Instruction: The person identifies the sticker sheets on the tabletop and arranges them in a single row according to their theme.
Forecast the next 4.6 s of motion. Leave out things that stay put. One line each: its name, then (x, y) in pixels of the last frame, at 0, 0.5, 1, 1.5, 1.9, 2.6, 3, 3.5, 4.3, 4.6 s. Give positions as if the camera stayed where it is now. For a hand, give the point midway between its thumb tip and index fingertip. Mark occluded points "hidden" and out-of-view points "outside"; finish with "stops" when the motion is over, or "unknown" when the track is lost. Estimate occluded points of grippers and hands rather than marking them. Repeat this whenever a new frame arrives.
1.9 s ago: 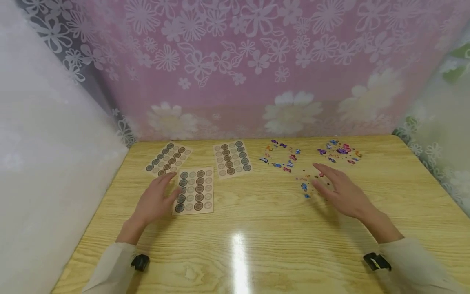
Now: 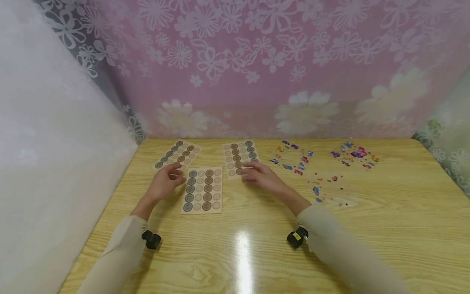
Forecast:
right hand: (249, 166) (237, 165) (231, 166) (230, 165) (228, 164) (226, 165) (225, 168) stops

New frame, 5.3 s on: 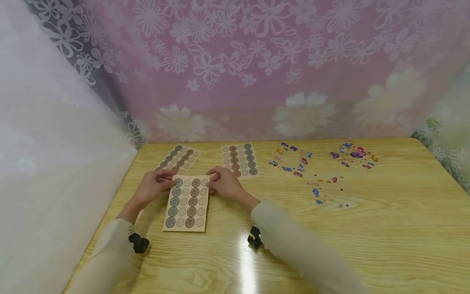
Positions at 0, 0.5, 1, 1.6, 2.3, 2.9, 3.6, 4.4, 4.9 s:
kraft sheet of round stickers: (188, 203) (169, 213) (155, 219) stops
left hand: (182, 177) (166, 188) (157, 192) (155, 193) (156, 193) (156, 193) (153, 190) (154, 180) (181, 173)
right hand: (211, 179) (195, 190) (183, 195) (183, 195) (184, 196) (183, 197) (184, 199) (195, 187) (219, 175)

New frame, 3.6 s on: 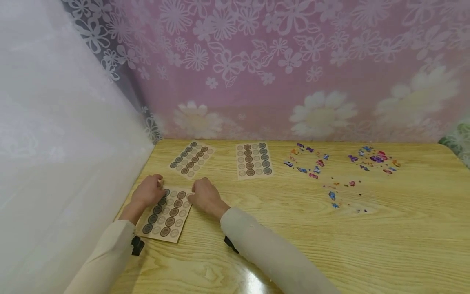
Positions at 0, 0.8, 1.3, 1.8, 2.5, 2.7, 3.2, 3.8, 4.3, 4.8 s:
left hand: (169, 184) (170, 175) (196, 169) (216, 165) (231, 152) (232, 150) (234, 147) (238, 146) (241, 147) (243, 147)
right hand: (199, 195) (209, 183) (234, 172) (259, 163) (274, 152) (276, 150) (276, 142) (272, 144) stops

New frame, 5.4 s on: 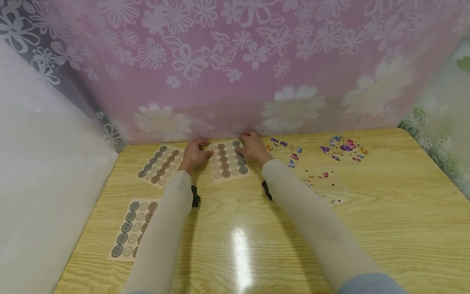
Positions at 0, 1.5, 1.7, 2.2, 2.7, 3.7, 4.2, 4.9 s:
kraft sheet of round stickers: (229, 160) (229, 161) (229, 160) (229, 164) (228, 171) (207, 211) (197, 225) (191, 231)
left hand: (217, 147) (217, 148) (216, 148) (218, 147) (217, 151) (199, 183) (188, 195) (185, 202)
right hand: (242, 143) (242, 144) (242, 144) (241, 141) (244, 148) (230, 185) (220, 197) (216, 204)

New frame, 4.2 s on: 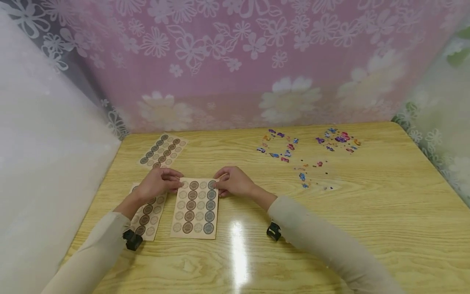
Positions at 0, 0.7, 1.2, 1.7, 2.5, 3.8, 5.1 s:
kraft sheet of round stickers: (196, 207) (191, 213) stops
left hand: (188, 180) (185, 187) (184, 187) (184, 186) (184, 186) (185, 188) (173, 168)
right hand: (218, 183) (214, 188) (212, 188) (212, 188) (211, 187) (212, 188) (217, 173)

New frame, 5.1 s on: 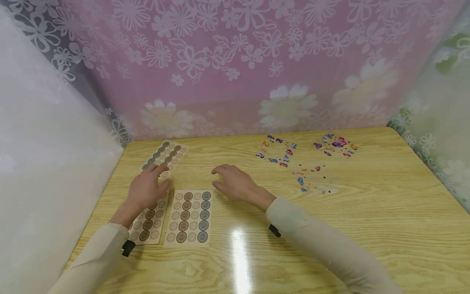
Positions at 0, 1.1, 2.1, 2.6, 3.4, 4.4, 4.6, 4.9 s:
kraft sheet of round stickers: (164, 160) (166, 159) (171, 160) (181, 161) (200, 163) stops
left hand: (174, 174) (163, 164) (173, 166) (185, 167) (207, 172) (194, 146) (196, 144) (199, 145)
right hand: (217, 178) (218, 172) (196, 167) (209, 165) (223, 162) (225, 153) stops

